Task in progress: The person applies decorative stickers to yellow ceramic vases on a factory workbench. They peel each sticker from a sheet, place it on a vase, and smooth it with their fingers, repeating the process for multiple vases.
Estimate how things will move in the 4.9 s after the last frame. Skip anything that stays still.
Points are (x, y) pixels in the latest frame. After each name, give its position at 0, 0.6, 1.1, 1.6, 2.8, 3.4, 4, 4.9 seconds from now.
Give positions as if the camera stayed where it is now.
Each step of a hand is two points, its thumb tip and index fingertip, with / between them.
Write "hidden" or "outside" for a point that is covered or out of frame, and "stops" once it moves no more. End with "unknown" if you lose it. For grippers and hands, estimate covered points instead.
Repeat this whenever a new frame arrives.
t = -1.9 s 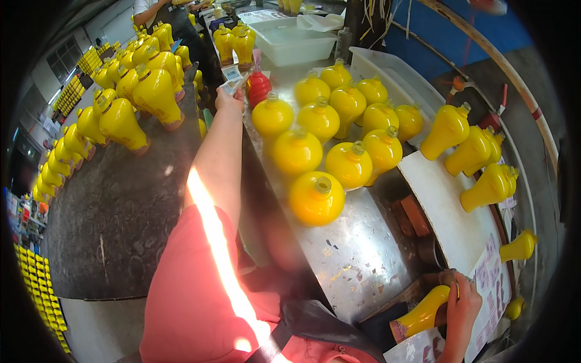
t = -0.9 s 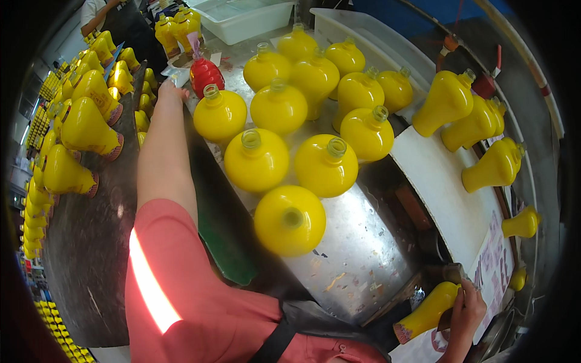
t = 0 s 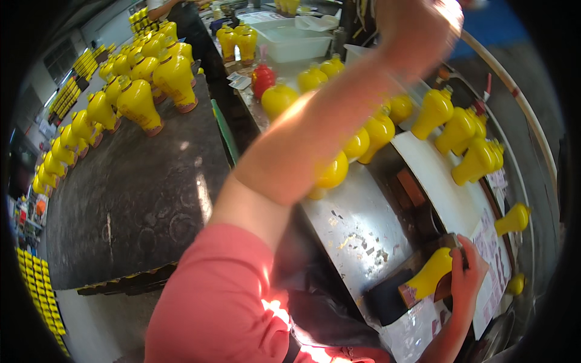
brown flat scraper: (443, 287) (395, 331) (388, 330) (387, 329) (388, 326) (386, 325) (415, 293) (418, 310)
left hand: outside (397, 285)/(413, 264) (392, 296)/(411, 267) (401, 290)/(411, 267) (402, 293)/(412, 267) (400, 297)/(412, 267) (398, 297)/(409, 264) (392, 296)/(414, 268)
right hand: (457, 254)/(460, 238) (420, 303)/(422, 294) (410, 300)/(414, 291) (408, 300)/(411, 290) (411, 297)/(417, 286) (410, 297)/(415, 288) (419, 301)/(427, 295) (415, 310)/(427, 305)

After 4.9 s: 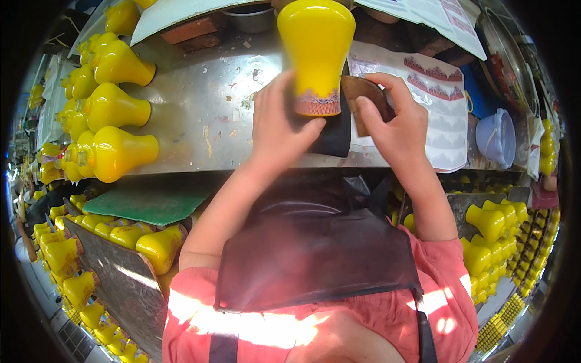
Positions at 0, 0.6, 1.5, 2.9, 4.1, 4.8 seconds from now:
brown flat scraper: (363, 100) (358, 105) (368, 119) (356, 145) (351, 76) (343, 81)
left hand: (318, 118)/(294, 71) (312, 111)/(291, 57) (316, 112)/(294, 59) (318, 103)/(291, 53) (328, 119)/(302, 55) (324, 114)/(296, 51)
right hand: (359, 105)/(366, 83) (353, 100)/(357, 84) (370, 102)/(365, 94) (329, 101)/(327, 79) (353, 93)/(347, 72) (350, 91)/(352, 69)

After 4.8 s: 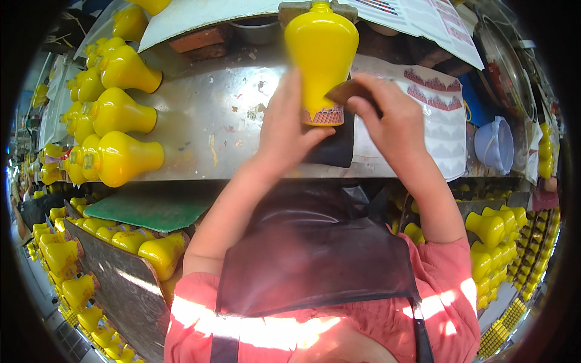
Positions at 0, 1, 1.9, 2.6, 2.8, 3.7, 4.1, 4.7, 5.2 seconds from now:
yellow ceramic vase: (321, 64) (321, 63) (318, 59) (312, 53) (313, 57) (322, 63) (321, 60) (317, 61) (302, 55)
brown flat scraper: (346, 94) (353, 113) (334, 109) (333, 87) (342, 73) (310, 142) (350, 123) (345, 107) (326, 100)
left hand: (327, 125)/(302, 64) (328, 123)/(300, 60) (322, 121)/(287, 57) (314, 113)/(287, 56) (319, 116)/(288, 59) (306, 121)/(298, 75) (291, 65)/(286, 38) (321, 63)/(284, 34) (292, 60)/(281, 40)
right hand: (353, 104)/(355, 82) (351, 111)/(352, 96) (353, 104)/(339, 82) (344, 80)/(341, 54) (346, 78)/(341, 49) (339, 145)/(327, 131) (306, 160)/(299, 147) (348, 114)/(353, 97) (335, 105)/(341, 88)

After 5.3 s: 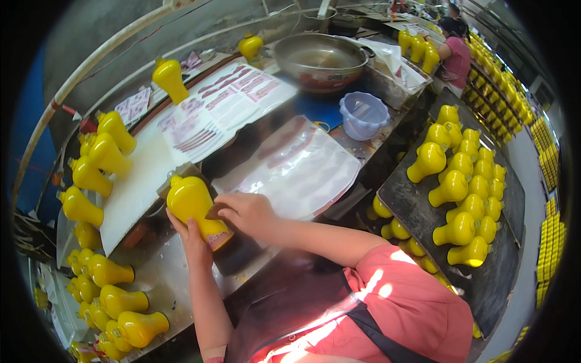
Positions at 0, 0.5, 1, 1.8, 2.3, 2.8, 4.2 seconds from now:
brown flat scraper: (216, 211) (219, 209) (233, 189) (257, 157) (391, 119) (321, 141) (304, 124)
left hand: (187, 217)/(172, 206) (185, 216)/(183, 204) (188, 217)/(184, 205) (202, 213)/(180, 200) (203, 213)/(183, 199) (205, 221)/(180, 210) (202, 218)/(178, 204)
right hand: (223, 217)/(220, 209) (223, 214)/(221, 206) (221, 246)/(216, 241) (271, 154)/(260, 147) (370, 103)/(383, 108) (300, 114)/(299, 112) (284, 104)/(279, 99)

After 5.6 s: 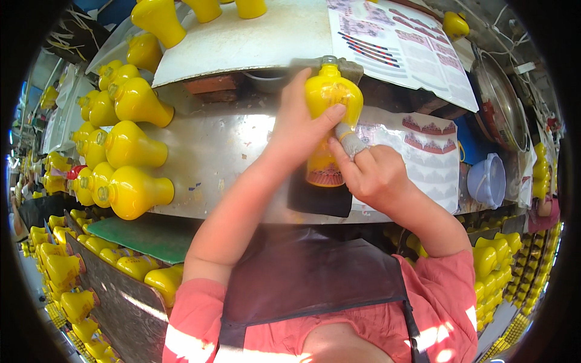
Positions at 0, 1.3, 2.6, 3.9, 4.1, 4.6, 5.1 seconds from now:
brown flat scraper: hidden (366, 182) (367, 188) (356, 184) (356, 184) (367, 170) (364, 153)
calligraphy label sticker: (334, 102) (331, 117) stops
left hand: (334, 107)/(303, 71) (313, 138)/(290, 97) (313, 142)/(291, 98) (329, 135)/(324, 89) (330, 135)/(325, 90) (333, 138)/(314, 85) (335, 138)/(309, 85)
right hand: (351, 159)/(335, 142) (345, 149)/(363, 91) (348, 149)/(364, 98) (339, 147)/(365, 100) (340, 148)/(366, 100) (362, 127)/(371, 92) (347, 114)/(338, 93)

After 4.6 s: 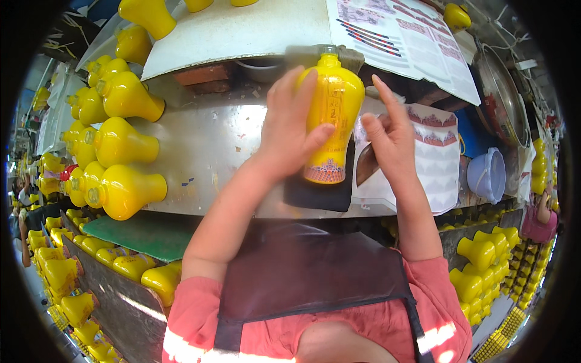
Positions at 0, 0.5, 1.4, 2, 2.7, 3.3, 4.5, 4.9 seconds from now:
brown flat scraper: (367, 163) (365, 146) (354, 156) (353, 178) (359, 176) (355, 171) (360, 151) (355, 149)
left hand: (332, 129)/(312, 74) (333, 130)/(306, 74) (309, 134)/(292, 98) (314, 130)/(290, 97) (316, 129)/(291, 87) (333, 128)/(342, 88) (330, 142)/(300, 74) (333, 119)/(323, 71)
right hand: (362, 118)/(372, 81) (346, 105)/(338, 82) (367, 157)/(362, 139) (340, 131)/(356, 97) (343, 126)/(362, 88) (342, 123)/(365, 83) (338, 110)/(357, 66) (349, 109)/(337, 83)

